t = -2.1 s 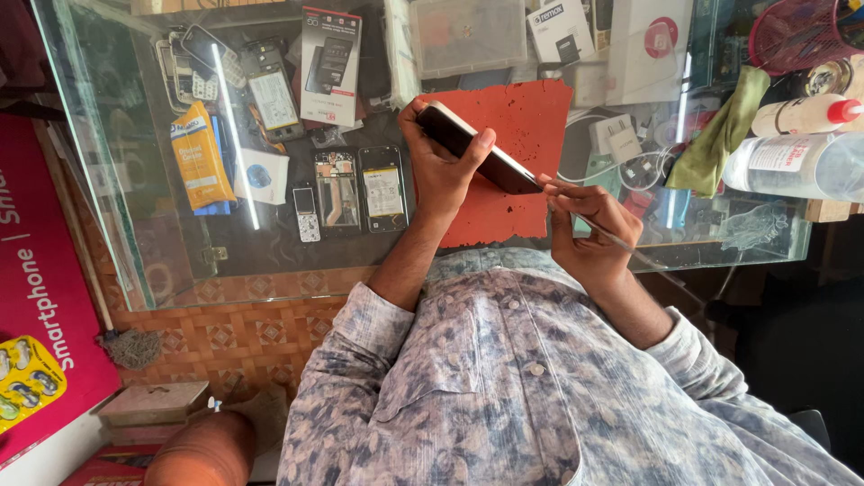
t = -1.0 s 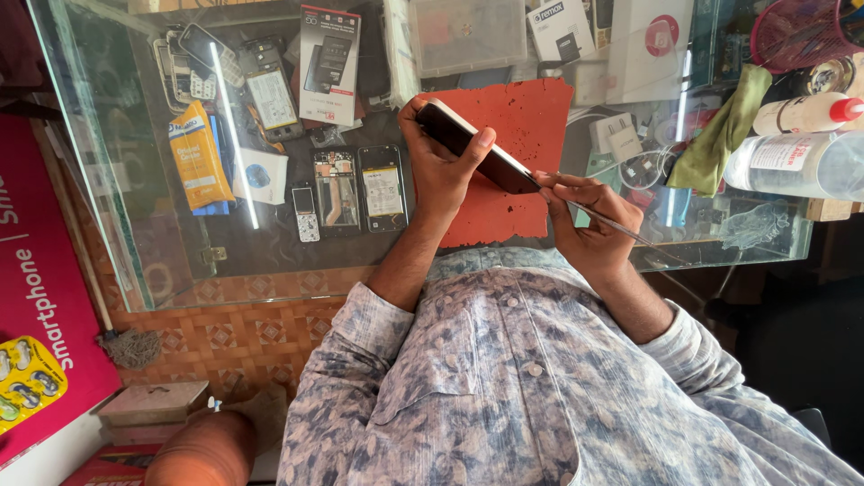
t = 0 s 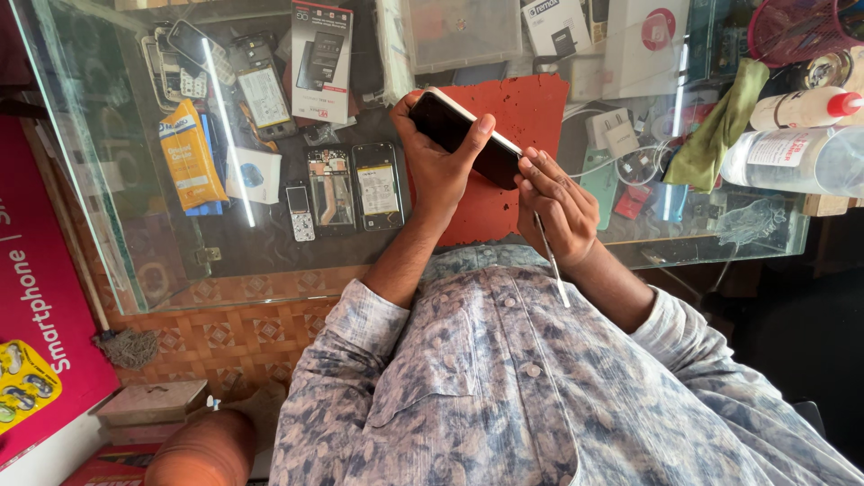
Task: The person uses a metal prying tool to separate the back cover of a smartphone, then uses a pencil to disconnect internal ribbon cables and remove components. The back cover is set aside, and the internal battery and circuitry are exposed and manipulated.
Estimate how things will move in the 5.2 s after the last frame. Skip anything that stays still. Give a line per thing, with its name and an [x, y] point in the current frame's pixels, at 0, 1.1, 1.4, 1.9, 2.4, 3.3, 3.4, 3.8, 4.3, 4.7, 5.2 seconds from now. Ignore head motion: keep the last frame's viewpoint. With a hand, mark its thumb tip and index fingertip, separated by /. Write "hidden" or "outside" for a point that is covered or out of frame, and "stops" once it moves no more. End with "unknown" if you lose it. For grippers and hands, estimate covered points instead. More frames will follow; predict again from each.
black smartphone body: [466, 139] [462, 146] [481, 153] [488, 159] [492, 162] [493, 159] [495, 161] [493, 160] [490, 156] [497, 175] [516, 186]
white phone back cover: [475, 120] [463, 131] [486, 140] [496, 143] [501, 146] [498, 141] [498, 140] [498, 146] [493, 145] [501, 167] [518, 181]
metal prying tool: [548, 251] [601, 269] [603, 272] [607, 192] [621, 201] [566, 256] [566, 258] [622, 213] [565, 249] [592, 214] [703, 237]
left hand: [484, 120]/[431, 99] [496, 146]/[429, 100] [526, 163]/[452, 117] [526, 167]/[466, 118] [535, 166]/[472, 124] [534, 164]/[479, 133] [536, 172]/[482, 139] [540, 169]/[480, 135] [528, 172]/[469, 141] [537, 186]/[485, 148] [547, 193]/[501, 164]
right hand: [521, 172]/[528, 189] [528, 187]/[535, 193] [547, 190]/[554, 206] [560, 182]/[572, 183] [580, 189]/[596, 183] [536, 172]/[554, 193] [536, 169]/[549, 190] [564, 176]/[578, 177] [536, 166]/[548, 182] [547, 179]/[564, 185] [590, 198]/[605, 199]

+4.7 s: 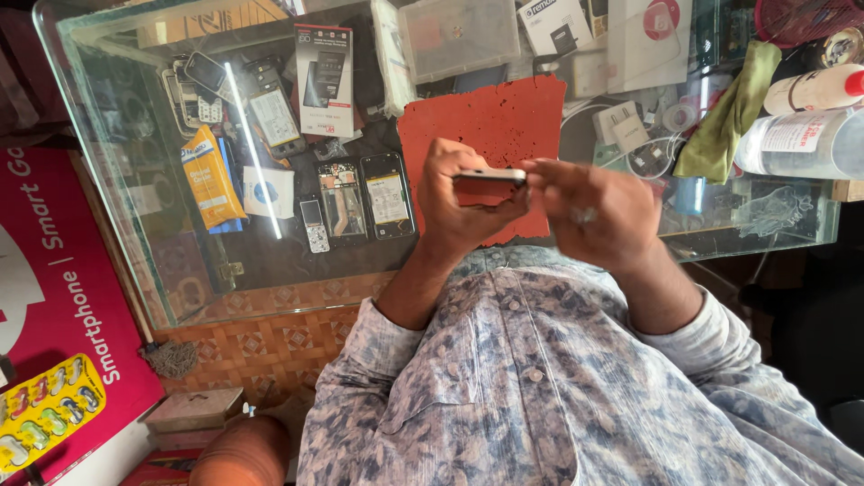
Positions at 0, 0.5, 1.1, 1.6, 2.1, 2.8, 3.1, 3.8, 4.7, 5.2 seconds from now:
black smartphone body: [487, 181] [505, 190] [505, 193] [505, 187] [507, 200] [507, 180] [529, 175] [432, 157] [436, 150] [441, 149]
white phone back cover: [490, 173] [507, 185] [506, 188] [506, 181] [507, 195] [506, 175] [529, 165] [432, 153] [436, 142] [442, 141]
metal prying tool: [582, 215] [693, 232] [658, 195] [587, 292] [699, 261] [588, 292] [694, 185] [567, 201] [587, 222] [595, 153]
left hand: [529, 188]/[472, 155] [539, 195]/[487, 170] [538, 198]/[487, 173] [545, 196]/[488, 171] [545, 217]/[486, 175] [549, 211]/[510, 163] [544, 208]/[504, 152] [446, 143]/[405, 125] [457, 139]/[413, 131] [476, 149]/[417, 126]
right hand: [535, 181]/[552, 187] [577, 199]/[591, 200] [582, 188]/[589, 187] [545, 195]/[556, 210] [568, 200]/[580, 206] [534, 187]/[550, 207] [575, 172]/[586, 167] [538, 177]/[545, 176] [523, 171]/[535, 181] [528, 159]/[538, 157]

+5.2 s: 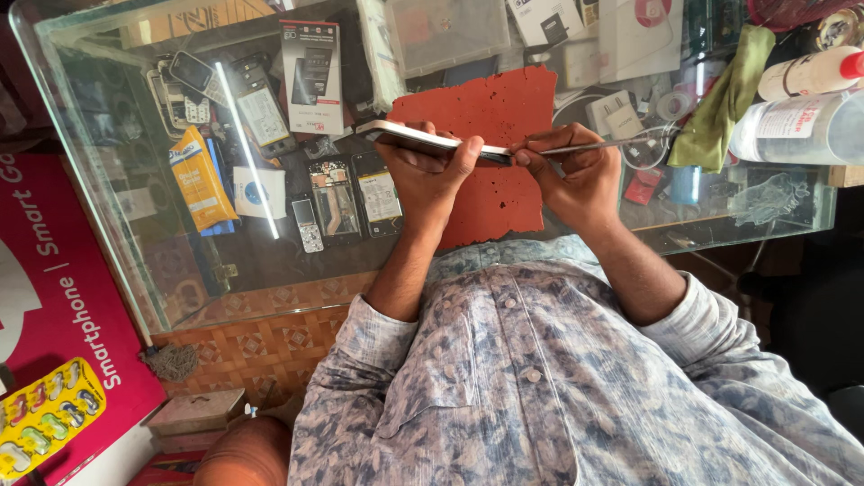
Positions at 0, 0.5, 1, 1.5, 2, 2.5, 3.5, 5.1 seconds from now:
black smartphone body: [435, 146] [448, 138] [444, 140] [439, 140] [428, 138] [456, 154] [457, 155] [471, 156]
white phone back cover: [435, 138] [449, 127] [448, 125] [441, 121] [428, 120] [458, 133] [466, 144] [587, 113]
metal prying tool: [591, 146] [556, 161] [571, 205] [564, 210] [498, 247] [545, 142] [518, 151] [681, 95]
left hand: [470, 145]/[410, 123] [489, 143]/[389, 79] [500, 149]/[413, 92] [496, 147]/[407, 97] [481, 137]/[401, 108] [492, 146]/[422, 110] [494, 177]/[415, 85] [478, 195]/[402, 125]
right hand: [523, 154]/[533, 152] [526, 159]/[536, 151] [483, 153]/[501, 155] [482, 155]/[499, 162] [454, 155]/[471, 174] [493, 140]/[505, 132] [512, 198]/[527, 145] [648, 134]/[682, 100]

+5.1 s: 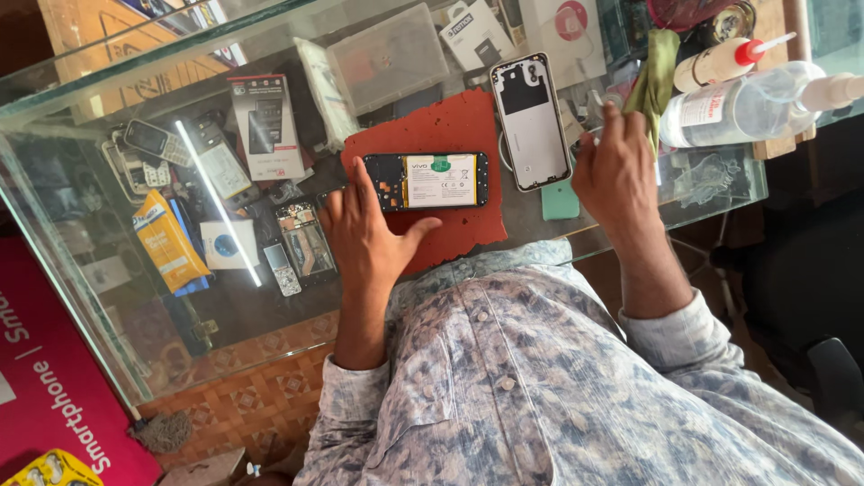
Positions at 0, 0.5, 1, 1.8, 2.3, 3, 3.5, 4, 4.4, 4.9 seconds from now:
black smartphone body: [425, 181] [432, 185] [414, 186] [449, 184] [445, 184] [451, 185] [453, 184] stops
metal prying tool: [599, 103] [550, 126] stops
orange pencil-like screwdriver: hidden hidden hidden [468, 105] [453, 185] [427, 216] [434, 213] [438, 219] [440, 220] [440, 213]
left hand: [438, 217]/[355, 162] [437, 220]/[365, 169] [398, 215]/[348, 162] [432, 224]/[385, 170] [433, 219]/[387, 166] stops

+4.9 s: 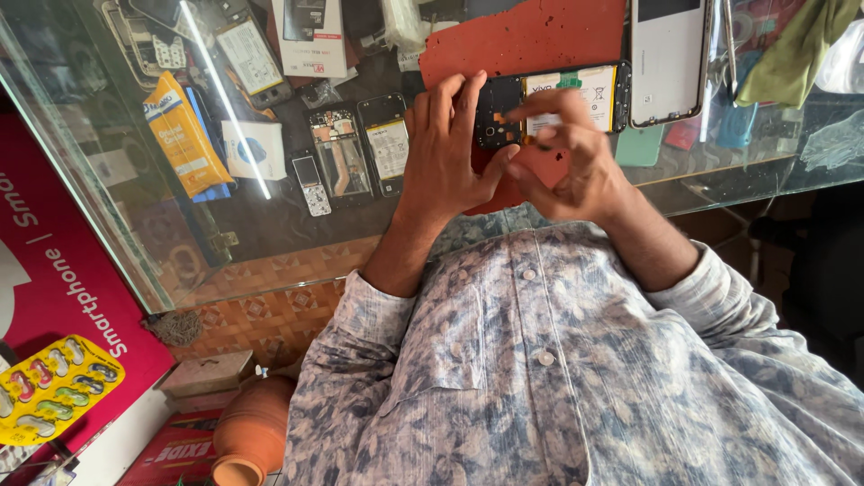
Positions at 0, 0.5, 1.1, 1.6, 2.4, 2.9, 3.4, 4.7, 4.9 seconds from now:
black smartphone body: [551, 104] [551, 104] [549, 105] [551, 107] [532, 114] stops
orange pencil-like screwdriver: [532, 140] [536, 136] [541, 129] [715, 51] [694, 47] [534, 94] [513, 103] [506, 111] [505, 111]
left hand: [519, 146]/[478, 73] [517, 148]/[477, 73] [519, 145]/[477, 72] [530, 153]/[504, 90] [502, 165]/[473, 94] [502, 167]/[464, 82] stops
right hand: [519, 149]/[551, 127] [534, 140]/[546, 117] [541, 133]/[564, 100] [671, 57]/[764, 7] [667, 55]/[730, 5] [524, 112]/[560, 85] [501, 119]/[515, 102] [497, 116]/[507, 98] [492, 123]/[504, 104]

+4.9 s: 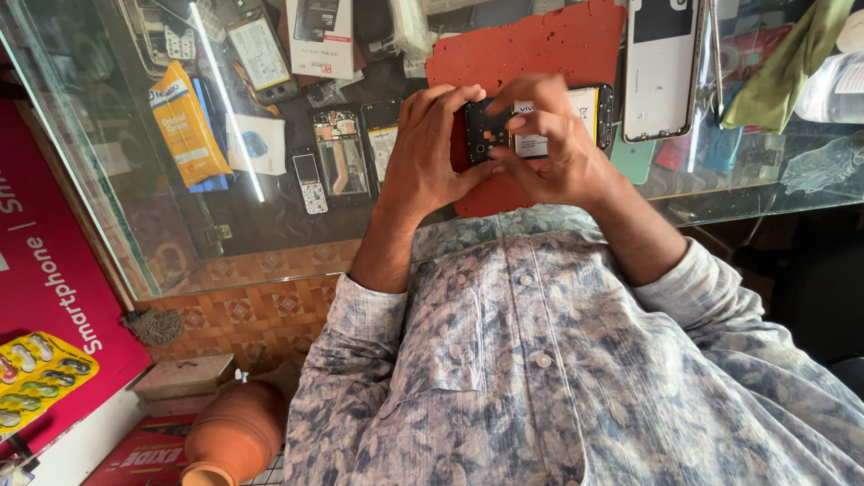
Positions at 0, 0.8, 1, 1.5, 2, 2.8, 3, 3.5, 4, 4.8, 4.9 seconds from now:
orange pencil-like screwdriver: [518, 119] [519, 114] [528, 107] [511, 117] [658, 67] [772, 99] [767, 90] [552, 88] [525, 99] [515, 89] [526, 82]
left hand: [504, 172]/[474, 91] [504, 176]/[473, 93] [502, 175]/[473, 94] [504, 175]/[475, 95] [506, 135]/[494, 129] [630, 99]/[649, 81] [584, 97]/[611, 63] [504, 176]/[466, 90] [502, 178]/[466, 96] stops
right hand: [503, 130]/[519, 112] [517, 125]/[532, 101] [512, 121]/[538, 92] [528, 135]/[528, 100] [650, 100]/[694, 42] [761, 126]/[810, 78] [739, 105]/[758, 81] [543, 102]/[584, 79] [515, 107]/[529, 94] [512, 102]/[521, 68] [514, 97]/[524, 60]

